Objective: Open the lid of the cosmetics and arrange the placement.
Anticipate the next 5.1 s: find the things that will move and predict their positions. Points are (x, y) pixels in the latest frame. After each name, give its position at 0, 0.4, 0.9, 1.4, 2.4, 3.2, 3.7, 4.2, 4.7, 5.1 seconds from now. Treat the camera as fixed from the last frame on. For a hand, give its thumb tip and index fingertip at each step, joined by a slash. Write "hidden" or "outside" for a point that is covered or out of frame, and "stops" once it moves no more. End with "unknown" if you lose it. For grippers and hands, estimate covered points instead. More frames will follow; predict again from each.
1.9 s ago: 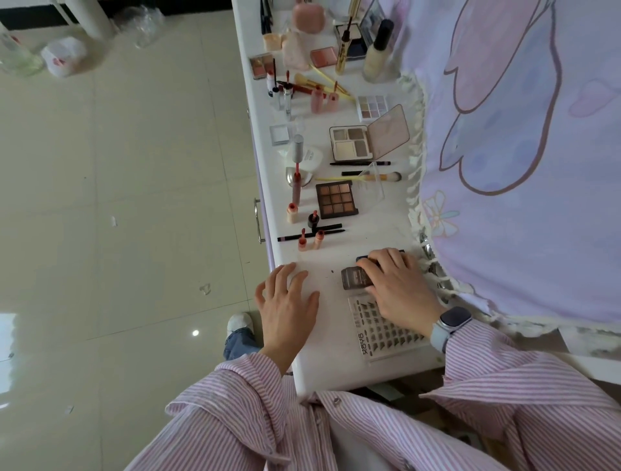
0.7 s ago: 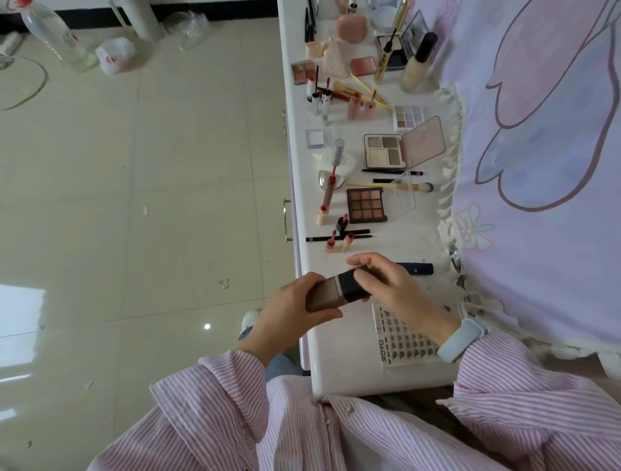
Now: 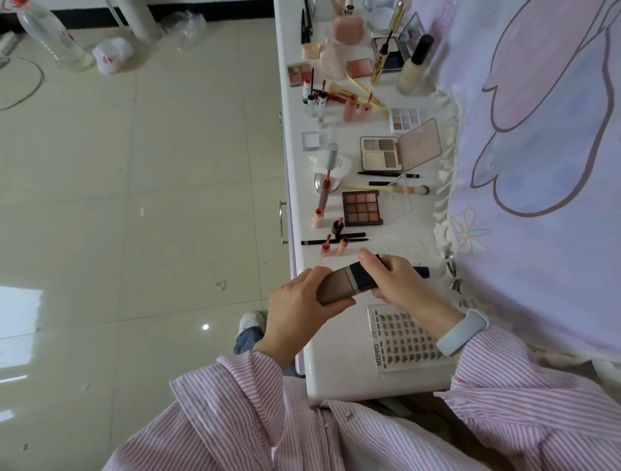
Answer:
glass foundation bottle: (335, 286) (334, 282) (313, 275) (332, 273) stops
black square foundation cap: (366, 274) (364, 271) (398, 247) (384, 251) (350, 272) stops
purple cosmetic tube with white tip: (422, 272) (422, 272) hidden hidden hidden (384, 329) (378, 316) (399, 260) (394, 237) (391, 239)
navy cosmetic tube cap: (390, 271) (390, 271) (390, 271) (388, 271) (385, 270) (349, 325) (345, 318) (340, 303) (325, 292) (347, 303)
left hand: (355, 297)/(333, 276) (350, 293)/(329, 276) (329, 292)/(315, 268) (345, 284)/(336, 257) (319, 298)/(299, 269) (348, 330)/(342, 300) (350, 320)/(345, 311) (343, 308)/(343, 296) (327, 301)/(325, 287) (349, 312)/(348, 296)
right hand: (357, 250)/(371, 276) (356, 246)/(369, 275) (394, 229)/(394, 241) (372, 257)/(382, 238) (407, 276)/(399, 264) (364, 331)/(364, 320) (363, 310)/(363, 313) (392, 268)/(392, 258) (385, 243)/(391, 236) (360, 300)/(360, 292)

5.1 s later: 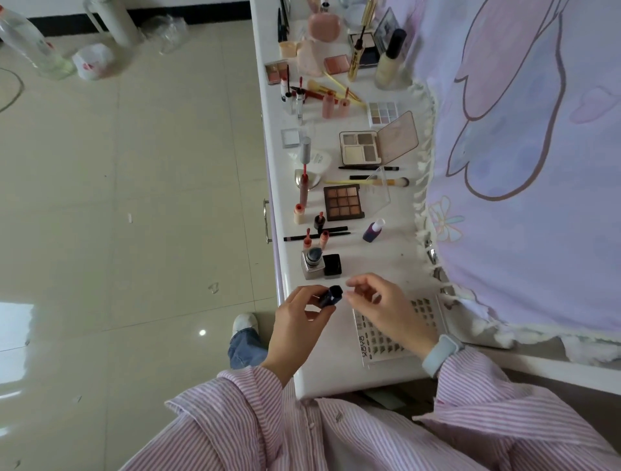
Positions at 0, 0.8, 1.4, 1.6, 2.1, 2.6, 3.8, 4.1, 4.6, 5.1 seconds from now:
navy cosmetic tube cap: (330, 296) (373, 252) stops
clear false eyelash case: (398, 328) (398, 328) (397, 326) (395, 331) (285, 363) (177, 370) (16, 286) (47, 286) (139, 304) (177, 332)
left hand: (332, 305)/(330, 290) (322, 323)/(316, 297) (312, 334)/(314, 301) (311, 327)/(317, 294) (298, 335)/(304, 330) (188, 303)/(207, 294) (79, 193)/(189, 197) (101, 200)/(210, 212) (165, 239)/(214, 237) (212, 289)/(256, 279)
right hand: (341, 292)/(342, 285) (372, 256)/(381, 239) (362, 365)/(360, 295) (387, 355)/(362, 295) (281, 377)/(314, 301) (253, 335)/(262, 305) (143, 264)/(142, 236) (157, 272)/(150, 241) (208, 303)/(202, 283) (239, 332)/(240, 302)

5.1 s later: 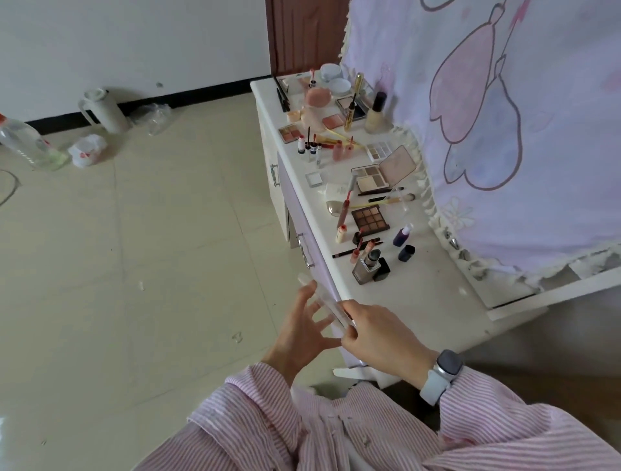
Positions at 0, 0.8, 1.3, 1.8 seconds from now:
clear false eyelash case: (330, 305) (338, 299) (355, 313) (391, 328)
left hand: (326, 283)/(334, 283) (360, 307)/(312, 252) (368, 307)/(333, 265) (368, 319)/(347, 292)
right hand: (343, 319)/(333, 300) (351, 320)/(342, 292) (383, 307)/(374, 283) (450, 301)/(442, 287)

